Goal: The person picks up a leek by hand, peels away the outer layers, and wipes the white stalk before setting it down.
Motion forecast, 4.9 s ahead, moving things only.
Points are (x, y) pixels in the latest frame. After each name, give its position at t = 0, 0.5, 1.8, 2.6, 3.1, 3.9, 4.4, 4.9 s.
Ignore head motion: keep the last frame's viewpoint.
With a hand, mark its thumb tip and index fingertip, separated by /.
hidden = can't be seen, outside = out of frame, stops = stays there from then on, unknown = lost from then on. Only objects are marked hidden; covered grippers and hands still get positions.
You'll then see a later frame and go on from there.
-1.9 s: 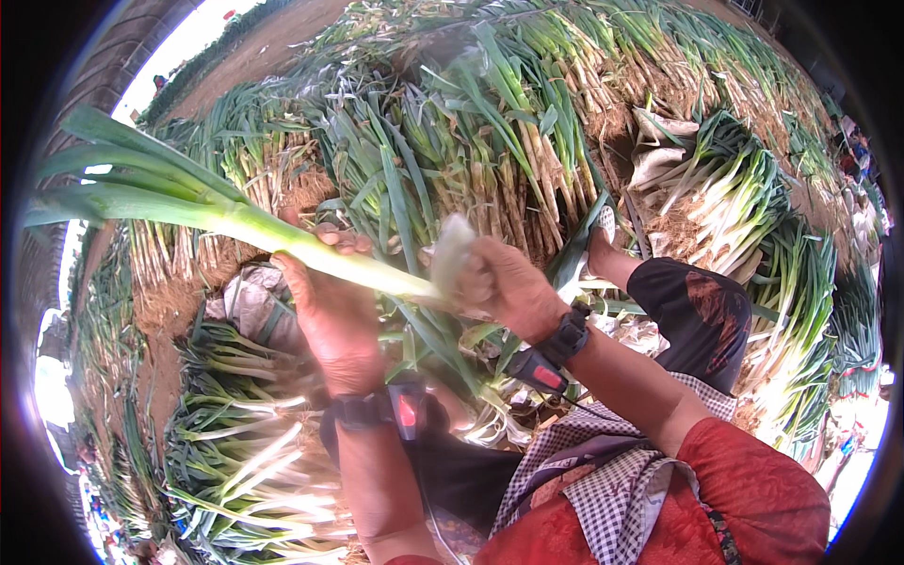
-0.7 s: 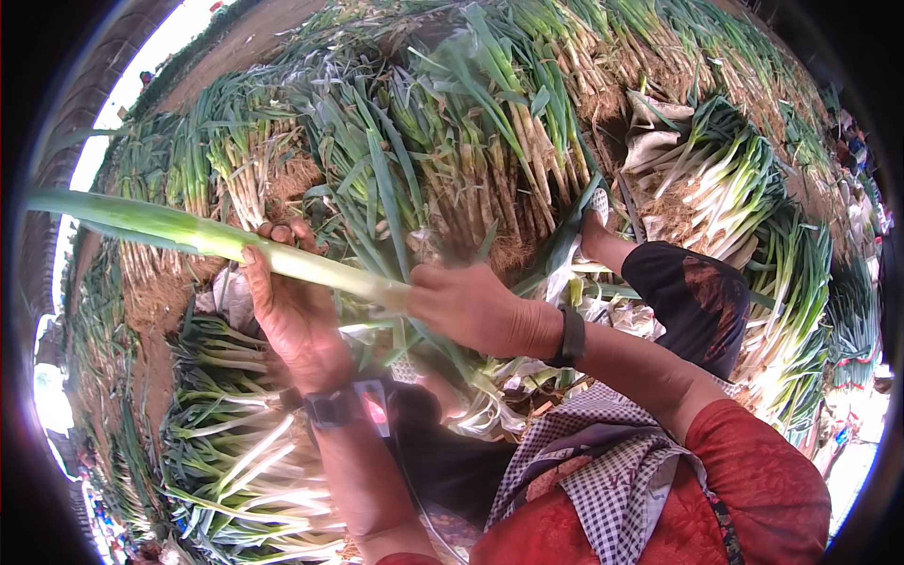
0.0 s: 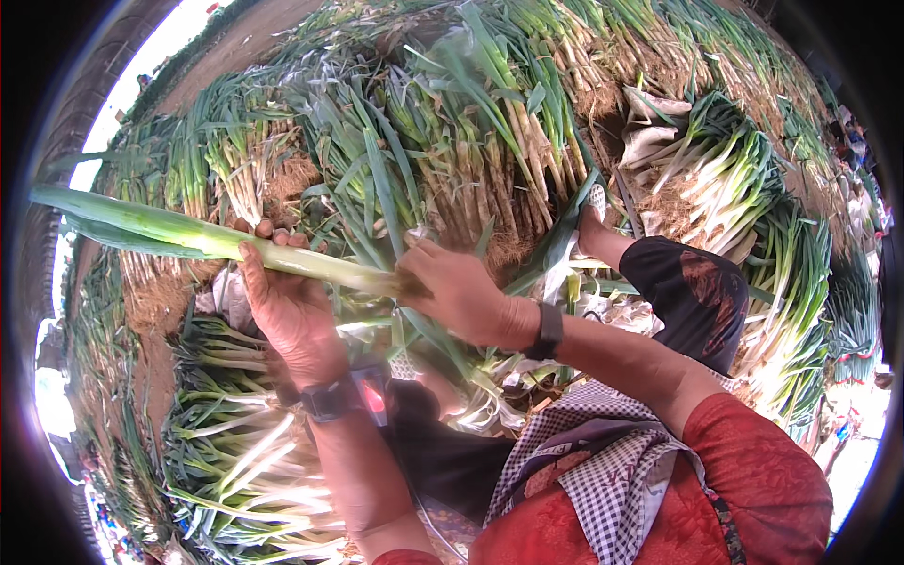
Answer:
leek with green leaves: (240, 247) (282, 275) (281, 310) (286, 321) (299, 340) (289, 357) (275, 363) outside
left hand: (244, 252)/(262, 229) (222, 271)/(232, 255) (175, 337)/(191, 286) (173, 329)/(195, 291) (170, 332)/(189, 305) (155, 385)/(175, 360) (182, 408)/(198, 381) outside
right hand: (406, 304)/(407, 279) (503, 332)/(500, 331) (522, 235)/(524, 246) (466, 331)/(457, 318) (484, 307)/(482, 305) (560, 323)/(568, 320) (511, 305)/(500, 292) (544, 303)/(554, 305)

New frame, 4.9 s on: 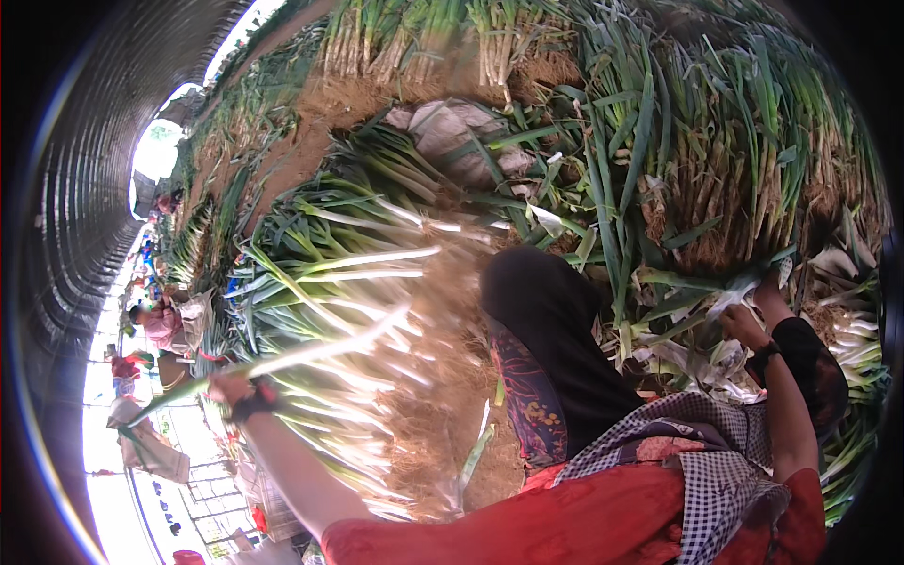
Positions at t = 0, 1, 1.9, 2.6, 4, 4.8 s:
leek with green leaves: hidden (727, 174) (744, 112) (797, 184) (594, 136) (635, 152)
left hand: (190, 381)/(185, 382) (630, 115)/(633, 124) (678, 148)/(680, 161) (715, 181)/(711, 188) (564, 56)/(592, 56) (548, 67)/(582, 68)
right hand: (706, 315)/(710, 323) (704, 205)/(707, 208) (704, 169)/(703, 164) (781, 270)/(765, 281) (711, 296)/(711, 285) (680, 274)/(693, 266)

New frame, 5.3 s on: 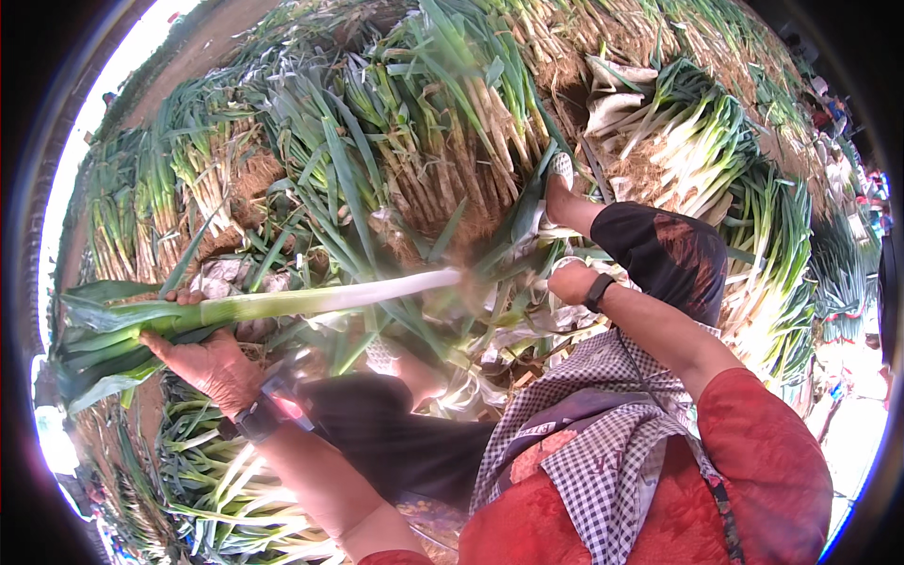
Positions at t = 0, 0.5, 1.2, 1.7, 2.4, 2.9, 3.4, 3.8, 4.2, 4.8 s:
leek with green leaves: (261, 305) (227, 308) (221, 288) (158, 246) (257, 403) outside hidden hidden hidden hidden
thick leek with green leaves: hidden hidden hidden hidden hidden hidden hidden (451, 141) (442, 152) (443, 166)
left hand: (145, 331)/(159, 293) (159, 319)/(182, 265) (222, 277)/(238, 253) (204, 271)/(222, 247) (324, 494)/(338, 472) outside (195, 403)/(187, 387) (314, 251)/(317, 237) (348, 256)/(353, 248) (381, 251)/(387, 243)
right hand: (548, 291)/(541, 283) (451, 343)/(438, 329) (527, 324)/(528, 326) (485, 202)/(481, 178) (472, 134)/(483, 121) (552, 215)/(552, 205) (510, 268)/(514, 259) (453, 205)/(460, 204) (449, 208)/(463, 202) (460, 258)/(459, 269)

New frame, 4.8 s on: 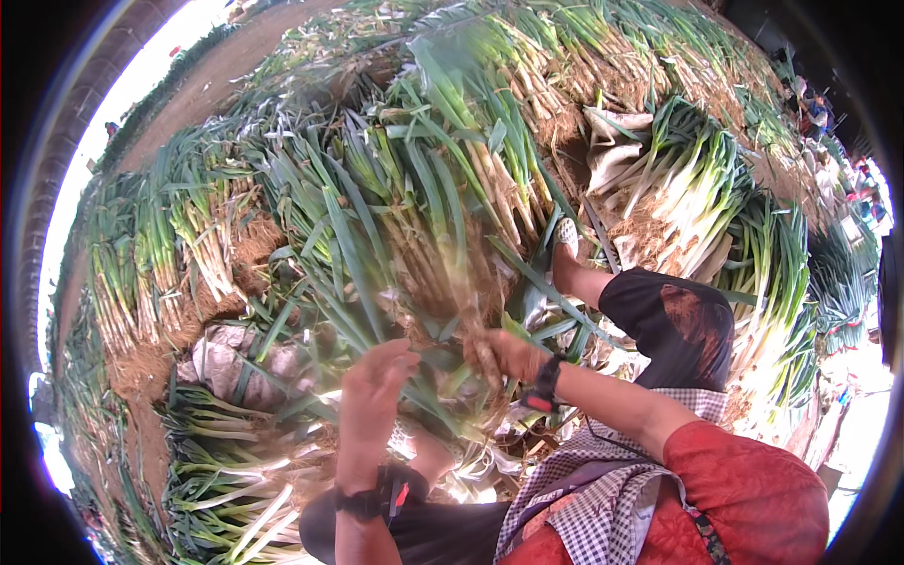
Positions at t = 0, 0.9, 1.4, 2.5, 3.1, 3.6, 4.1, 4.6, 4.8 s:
thick leek with green leaves: (455, 247) (269, 391) (271, 353) (296, 350) (314, 335) (346, 351) (350, 354) (345, 349) (334, 353)
left hand: (403, 357)/(407, 344) (244, 383)/(249, 347) (260, 371)/(251, 354) (282, 349)/(286, 334) (321, 342)/(317, 329) (331, 363)/(325, 334) (332, 349)/(326, 330) (332, 340)/(333, 334) (312, 343)/(312, 337)
right hand: (474, 339)/(473, 350) (477, 474)/(482, 471) (415, 391)/(407, 362) (409, 397)/(399, 387) (349, 355)/(352, 324) (379, 336)/(373, 341) (411, 388)/(410, 361) (410, 386)/(418, 375) (435, 419)/(431, 411)

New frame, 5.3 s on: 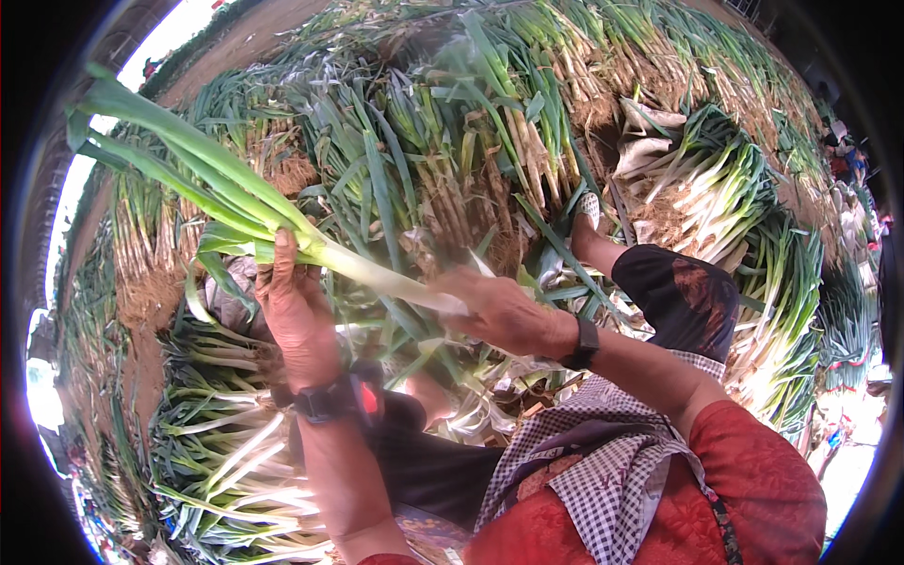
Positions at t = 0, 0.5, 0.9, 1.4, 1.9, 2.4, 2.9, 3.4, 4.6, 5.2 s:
thick leek with green leaves: (322, 251) (318, 251) (274, 299) (260, 292) (267, 310) (271, 317) (297, 307) (271, 312) (267, 313) (273, 304)
left hand: (280, 239)/(278, 224) (298, 239)/(336, 230) (190, 273)/(232, 252) (181, 295)/(230, 271) (154, 325)/(204, 282) (154, 326)/(194, 291) (233, 262)/(259, 237) (198, 271)/(219, 255) (200, 282)/(217, 276) (199, 278)/(217, 258)
right hand: (450, 317)/(448, 299) (446, 300)/(441, 287) (565, 361)/(564, 358) (409, 327)/(409, 312) (435, 282)/(437, 293) (468, 343)/(448, 307) (432, 399)/(447, 374) (554, 378)/(555, 365) (470, 339)/(459, 322) (437, 374)/(440, 361)

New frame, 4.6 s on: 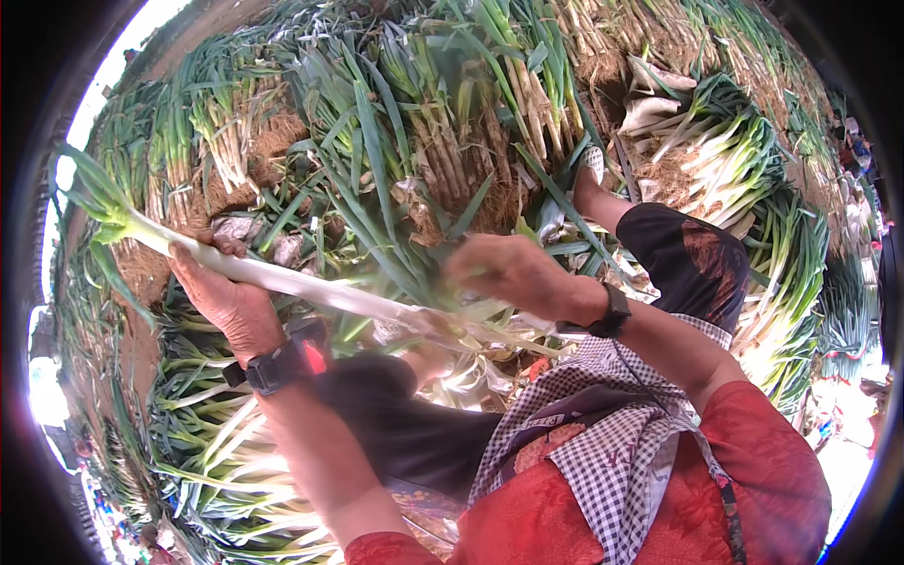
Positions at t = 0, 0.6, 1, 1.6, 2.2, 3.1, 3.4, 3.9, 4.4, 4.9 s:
thick leek with green leaves: (247, 271) (249, 261) (249, 263) (248, 253) (253, 252) (268, 251) (270, 261) (271, 252) (255, 278) (263, 274)
left hand: (176, 244)/(194, 236) (172, 240)/(192, 216) (172, 253)/(192, 235) (189, 245)/(208, 233) (194, 244)/(215, 232) (178, 235)/(211, 191) (159, 263)/(193, 224) (170, 223)/(210, 191) (170, 249)/(194, 232) (190, 245)/(209, 230)
right hand: (466, 293)/(454, 275) (430, 332)/(432, 317) (474, 331)/(478, 316) (420, 274)/(426, 260) (419, 267)/(428, 259) (435, 263)/(434, 270) (505, 261)/(493, 265) (450, 324)/(443, 312) (539, 337)/(524, 316) (500, 338)/(502, 334)

